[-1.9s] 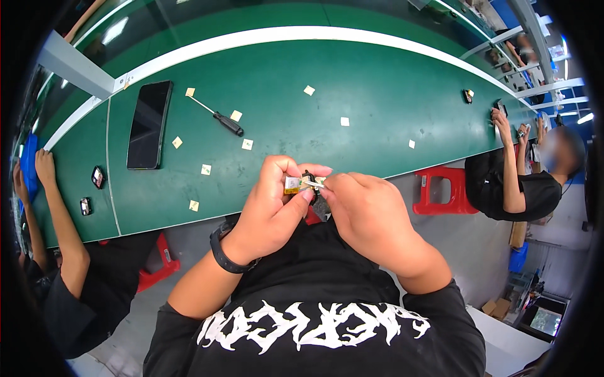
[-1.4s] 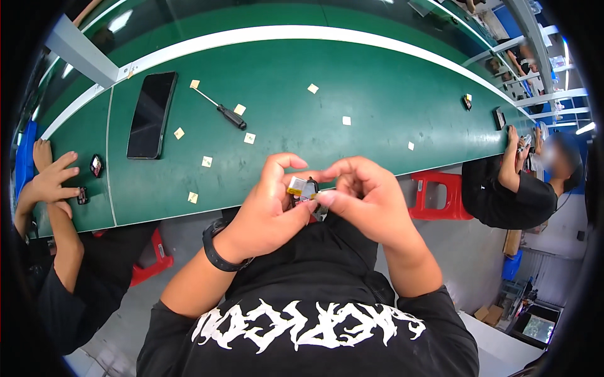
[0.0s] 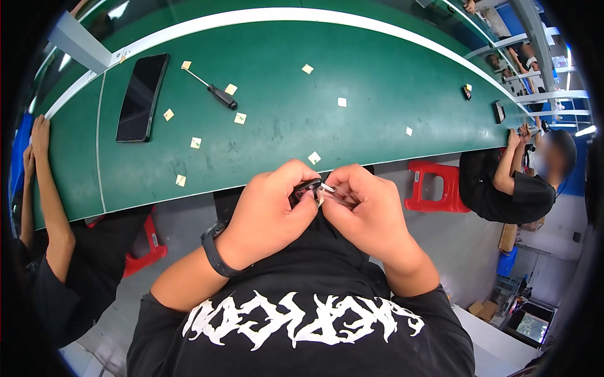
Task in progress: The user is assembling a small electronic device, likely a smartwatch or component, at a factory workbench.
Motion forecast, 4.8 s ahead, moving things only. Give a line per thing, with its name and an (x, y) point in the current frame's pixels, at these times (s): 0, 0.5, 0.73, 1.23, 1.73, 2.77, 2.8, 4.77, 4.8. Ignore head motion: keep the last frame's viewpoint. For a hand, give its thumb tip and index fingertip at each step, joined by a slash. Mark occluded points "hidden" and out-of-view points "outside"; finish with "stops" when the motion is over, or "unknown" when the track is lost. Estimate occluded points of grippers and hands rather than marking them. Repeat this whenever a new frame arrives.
black smartwatch case with battery: (307, 189) (314, 181) (313, 184) (307, 193) (297, 199) (286, 195) (286, 196) (291, 206) (291, 205)
metal tweezers: (342, 197) (348, 195) (350, 193) (340, 178) (347, 191) (340, 189) (340, 189) (315, 248) (308, 248)
left hand: (306, 194)/(312, 182) (312, 191)/(320, 173) (312, 193)/(321, 171) (301, 202)/(316, 183) (297, 201)/(305, 182) (298, 193)/(297, 188) (298, 193)/(297, 188) (271, 219)/(293, 177) (271, 219)/(294, 178)
right hand: (325, 198)/(331, 185) (329, 190)/(330, 182) (326, 193)/(326, 186) (306, 194)/(328, 185) (317, 218)/(320, 191) (305, 213)/(306, 196) (305, 214)/(305, 196) (304, 229)/(302, 222) (305, 227)/(301, 221)

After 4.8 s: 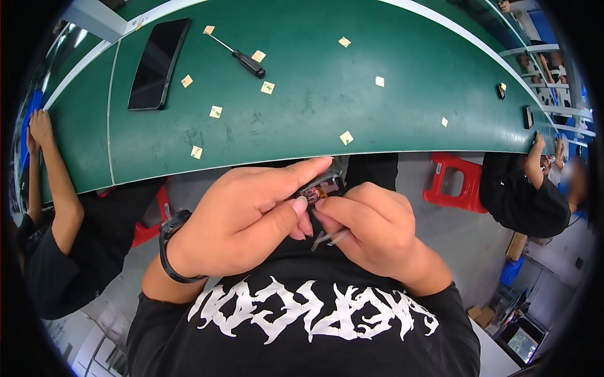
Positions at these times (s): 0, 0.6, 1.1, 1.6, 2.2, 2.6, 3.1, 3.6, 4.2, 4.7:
black smartwatch case with battery: (319, 189) (313, 185) (285, 158) (90, 147) (93, 136) (94, 128) stops
black smartwatch case with battery: (501, 91) (501, 91) (501, 91) (501, 91) (495, 83) (476, 76) (331, 109) (346, 128) (347, 128) (342, 124)
metal tweezers: (332, 238) (311, 223) (306, 207) (497, 106) (500, 91) (480, 85) (393, 126) (390, 136) (361, 139) (391, 157)
left hand: (296, 204)/(326, 160) (295, 197)/(318, 168) (259, 152)/(279, 151) (74, 138)/(87, 143) (82, 124)/(89, 137) (85, 135)/(80, 126) (341, 113)/(344, 100) (343, 144)/(352, 124) (337, 138)/(351, 119) (337, 137)/(353, 122)
right hand: (331, 214)/(329, 208) (323, 213)/(312, 200) (317, 194)/(301, 176) (488, 100)/(493, 102) (490, 82)/(493, 90) (467, 81)/(474, 79) (379, 137)/(383, 126) (376, 142)/(391, 145) (376, 155)/(381, 153) (361, 155)/(365, 148)

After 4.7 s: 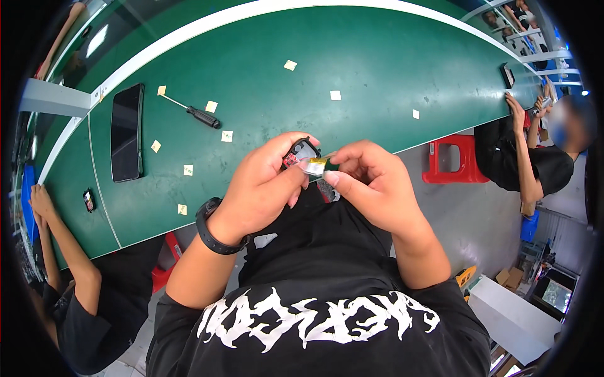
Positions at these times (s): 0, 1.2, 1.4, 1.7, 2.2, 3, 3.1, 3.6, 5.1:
black smartwatch case with battery: (301, 156) (302, 165) (301, 165) (301, 170) (273, 176) (161, 200) (105, 215) (79, 213) (84, 201)
black smartwatch case with battery: hidden (433, 50) (433, 50) (433, 50) (433, 50) (438, 46) (437, 47) (352, 72) (273, 177)
metal tweezers: (361, 172) (345, 177) (346, 169) (342, 146) (338, 155) (448, 51) (445, 51) (387, 87) (306, 171)
left hand: (303, 167)/(316, 146) (298, 173)/(314, 156) (299, 176)/(313, 157) (296, 184)/(311, 165) (273, 179)/(290, 156) (172, 191)/(173, 178) (124, 202)/(122, 192) (83, 206)/(86, 201) (275, 183)/(278, 160)
right hand: (330, 178)/(333, 168) (317, 174)/(313, 161) (314, 174)/(310, 161) (308, 164)/(322, 158) (317, 170)/(315, 157) (432, 50)/(443, 53) (432, 49)/(441, 55) (362, 95)/(368, 67) (316, 176)/(319, 171)

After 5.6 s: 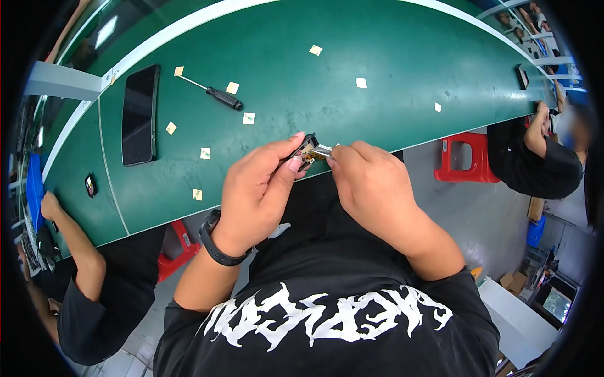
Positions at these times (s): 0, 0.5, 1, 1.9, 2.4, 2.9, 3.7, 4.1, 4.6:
black smartwatch case with battery: (304, 153) (294, 157) (298, 163) (318, 195) (330, 196) (331, 197) (326, 200) (318, 201) (302, 184)
metal tweezers: (326, 154) (326, 156) (357, 160) (388, 178) (391, 198) (393, 208) (385, 199) (378, 169) (419, 138)
left hand: (292, 163)/(301, 140) (286, 159)/(297, 136) (293, 176)/(302, 149) (309, 209)/(317, 168) (321, 202)/(327, 172) (328, 198)/(333, 179) (331, 203)/(335, 177) (321, 208)/(326, 181) (304, 169)/(311, 160)
right hand: (338, 162)/(343, 164) (331, 168)/(331, 161) (335, 169)/(335, 159) (355, 206)/(359, 200) (350, 211)/(357, 205) (356, 212)/(362, 208) (348, 201)/(352, 193) (335, 186)/(357, 173) (416, 129)/(411, 156)

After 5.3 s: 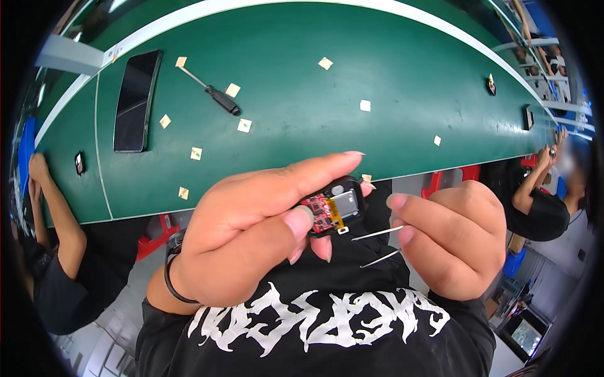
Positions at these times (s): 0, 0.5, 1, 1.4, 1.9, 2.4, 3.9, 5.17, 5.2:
black smartwatch case with battery: (332, 207) (342, 228) (350, 236) (345, 235) (336, 240) (308, 230) (138, 175) (80, 177) (80, 177)
black smartwatch case with battery: (491, 86) (491, 86) (491, 86) (491, 86) (491, 86) (491, 86) (491, 86) (318, 164) (315, 158)
metal tweezers: (394, 241) (374, 248) (371, 258) (367, 258) (359, 261) (385, 249) (481, 133) (359, 179) (352, 175)
left hand: (298, 216)/(333, 154) (308, 236)/(353, 177) (326, 236)/(361, 191) (322, 234)/(355, 190) (310, 238)/(351, 206) (290, 240)/(331, 203) (140, 184)/(128, 159) (327, 192)/(322, 143) (322, 188)/(321, 144)
right hand: (407, 233)/(417, 229) (394, 242)/(398, 233) (390, 252)/(391, 249) (386, 250)/(386, 250) (380, 249)/(380, 253) (398, 242)/(403, 238) (468, 122)/(481, 114) (327, 194)/(324, 168) (332, 193)/(329, 170)

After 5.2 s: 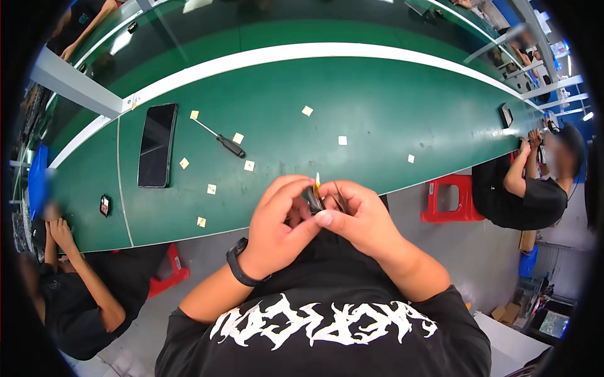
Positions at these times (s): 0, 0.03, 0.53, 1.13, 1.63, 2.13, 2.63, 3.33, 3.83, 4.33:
black smartwatch case with battery: (313, 200) (310, 195) (295, 210) (302, 227) (307, 231) (303, 226) (313, 225) (316, 224) (320, 228) (318, 229)
metal tweezers: (341, 201) (335, 199) (340, 218) (331, 228) (335, 231) (357, 226) (337, 246) (345, 232) (352, 230) (344, 215)
left hand: (318, 215)/(309, 177) (314, 212)/(309, 178) (288, 217)/(306, 198) (304, 235)/(318, 210) (308, 238)/(319, 211) (303, 238)/(320, 220) (311, 235)/(326, 226) (314, 236)/(325, 220) (314, 241)/(330, 215) (315, 244)/(329, 218)
right hand: (316, 214)/(313, 197) (321, 213)/(318, 198) (348, 221)/(353, 212) (344, 229)/(345, 221) (346, 235)/(346, 226) (341, 236)/(342, 225) (329, 246)/(325, 229) (331, 233)/(331, 225) (328, 236)/(336, 229) (322, 230)/(324, 220)

